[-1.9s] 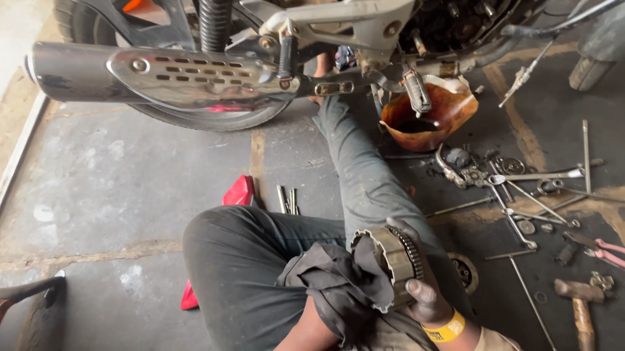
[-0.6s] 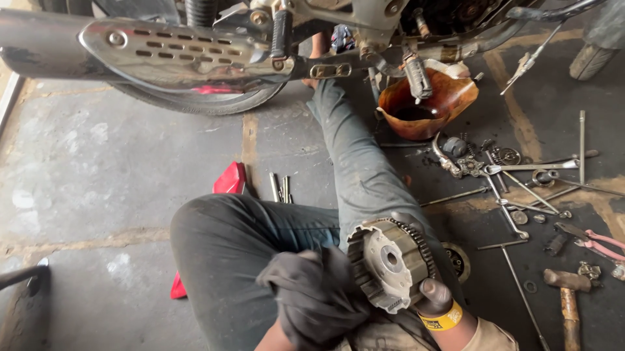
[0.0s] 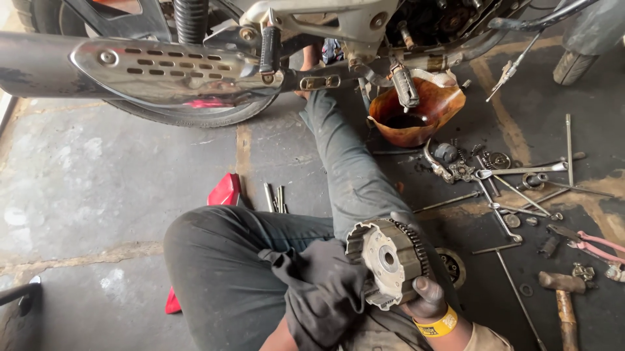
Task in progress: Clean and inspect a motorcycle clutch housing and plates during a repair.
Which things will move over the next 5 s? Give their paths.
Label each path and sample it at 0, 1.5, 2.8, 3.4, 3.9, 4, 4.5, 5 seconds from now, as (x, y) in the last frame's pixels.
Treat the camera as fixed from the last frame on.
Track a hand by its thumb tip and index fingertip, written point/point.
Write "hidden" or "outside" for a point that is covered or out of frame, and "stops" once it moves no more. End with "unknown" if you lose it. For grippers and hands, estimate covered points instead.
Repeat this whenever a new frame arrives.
metal clutch basket with gear ring: (389, 261) (398, 264) (389, 275) (372, 296) (376, 295) (376, 295) (380, 294) (378, 285)
dark grey rag: (320, 291) (285, 293) (321, 303) (310, 314) (312, 317) (312, 317) (313, 319) (329, 310)
left hand: (343, 281)/(320, 276) (328, 293)/(330, 284) (350, 301)/(338, 255) (348, 299)/(337, 250) unknown
right hand: (421, 281)/(396, 222) (403, 315)/(402, 240) outside/(390, 300) (381, 347)/(381, 268) unknown

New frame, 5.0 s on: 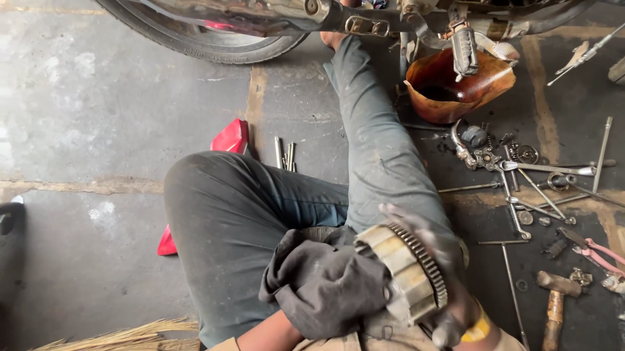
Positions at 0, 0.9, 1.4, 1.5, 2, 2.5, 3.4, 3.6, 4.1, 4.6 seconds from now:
metal clutch basket with gear ring: (405, 272) (397, 231) (387, 237) (386, 237) (384, 243) (379, 247) (372, 249) (362, 252) (371, 226) (372, 224)
dark grey rag: (325, 283) (276, 279) (326, 268) (329, 263) (346, 261) (337, 257) (336, 260) (328, 259) (331, 243) (333, 238)
left hand: (370, 292)/(375, 288) (320, 295)/(329, 279) (353, 272)/(366, 255) (356, 264)/(365, 240) (379, 252)/(390, 235) (361, 248)/(374, 240) (372, 265)/(384, 242) (357, 245)/(362, 229) (351, 241)/(359, 219) (353, 241)/(363, 231)
right hand: (412, 332)/(400, 222) (430, 251)/(418, 193) (414, 260)/(408, 203) (407, 262)/(403, 205) (385, 280)/(389, 224) (388, 286)/(388, 229) (377, 300)/(388, 230) (356, 293)/(369, 226) (370, 260)/(377, 211) (372, 257)/(379, 207)

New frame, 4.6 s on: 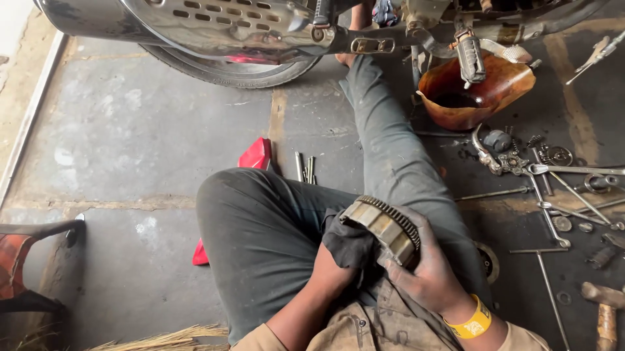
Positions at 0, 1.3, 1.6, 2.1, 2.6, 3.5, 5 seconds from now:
dark grey rag: (348, 244) (344, 242) (342, 261) (352, 234) (354, 232) (364, 254) (372, 266)
left hand: (368, 246)/(378, 236) (369, 231)/(369, 220) (358, 251)/(357, 215) (349, 274)/(362, 250) (348, 269)/(350, 248) (365, 275)/(368, 261) (374, 283)/(371, 269)
right hand: (385, 262)/(391, 211) (392, 267)/(397, 220) (400, 257)/(408, 213) (401, 245)/(408, 210) (399, 245)/(409, 210) (402, 247)/(414, 210) (403, 253)/(414, 216)

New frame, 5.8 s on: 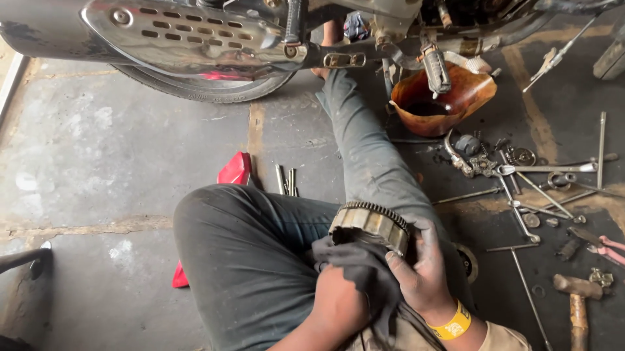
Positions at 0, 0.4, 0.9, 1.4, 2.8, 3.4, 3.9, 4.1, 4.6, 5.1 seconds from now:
metal clutch basket with gear ring: (370, 229) (370, 235) (369, 231) (374, 236) (373, 233) (391, 228) (388, 233) (395, 232) (393, 245) (385, 248)
dark grey rag: (359, 270) (342, 295) (364, 281) (349, 300) (367, 279) (364, 293) (334, 251) (338, 245) (339, 250) (349, 267)
left hand: (377, 291)/(371, 281) (363, 293)/(359, 274) (382, 303)/(380, 280) (344, 302)/(351, 301) (399, 323)/(382, 273) (385, 348)/(395, 301) (370, 285)/(362, 256) (364, 286)/(359, 257) (362, 280)/(366, 258) (386, 297)/(378, 288)
right hand: (391, 254)/(402, 219) (395, 252)/(406, 217) (391, 257)/(403, 220) (398, 252)/(406, 214) (401, 256)/(404, 215) (421, 251)/(418, 205) (417, 254)/(415, 212) (412, 262)/(427, 211) (409, 271)/(424, 221) (399, 275)/(413, 233)

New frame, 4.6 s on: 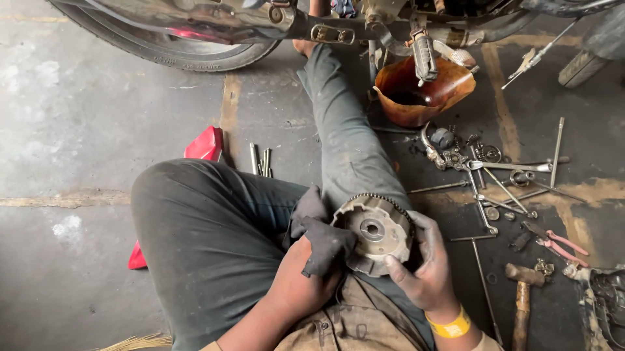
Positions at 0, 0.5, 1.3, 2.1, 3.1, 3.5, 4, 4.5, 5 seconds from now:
dark grey rag: (320, 237) (328, 255) (333, 261) (335, 261) (338, 274) (343, 272) (348, 288) (306, 237) (309, 246)
left hand: (342, 268)/(347, 246) (364, 285)/(356, 276) (372, 313)/(368, 262) (366, 317)/(348, 289) (359, 334)/(354, 306) (382, 333)/(360, 299) (360, 349)/(360, 325) (350, 261)/(343, 239) (331, 277)/(326, 259)
right hand: (388, 260)/(405, 211) (378, 263)/(394, 223) (386, 257)/(401, 218) (390, 256)/(404, 217) (391, 258)/(403, 219) (392, 257)/(401, 221) (398, 249)/(409, 210) (400, 259)/(407, 213) (395, 247)/(400, 224)

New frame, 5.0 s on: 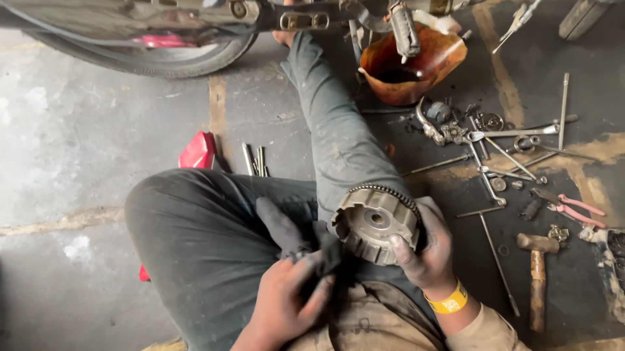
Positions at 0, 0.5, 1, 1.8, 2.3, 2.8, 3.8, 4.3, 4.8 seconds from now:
metal clutch basket with gear ring: (377, 224) (362, 235) (370, 228) (371, 225) (371, 223) (367, 226) (356, 235) (361, 231) (363, 237)
dark grey rag: (306, 244) (313, 247) (299, 259) (279, 264) (267, 267) hidden (329, 287) (307, 289) (290, 291)
left hand: (330, 273)/(324, 255) (356, 282)/(345, 270) (289, 245)/(304, 230) unknown
right hand: (392, 237)/(397, 212) (376, 252)/(381, 214) (393, 239)/(395, 205) (398, 230)/(402, 201) (396, 225)/(400, 198) (392, 226)/(396, 199) (380, 240)/(378, 209) (387, 227)/(385, 198) (390, 234)/(391, 207)

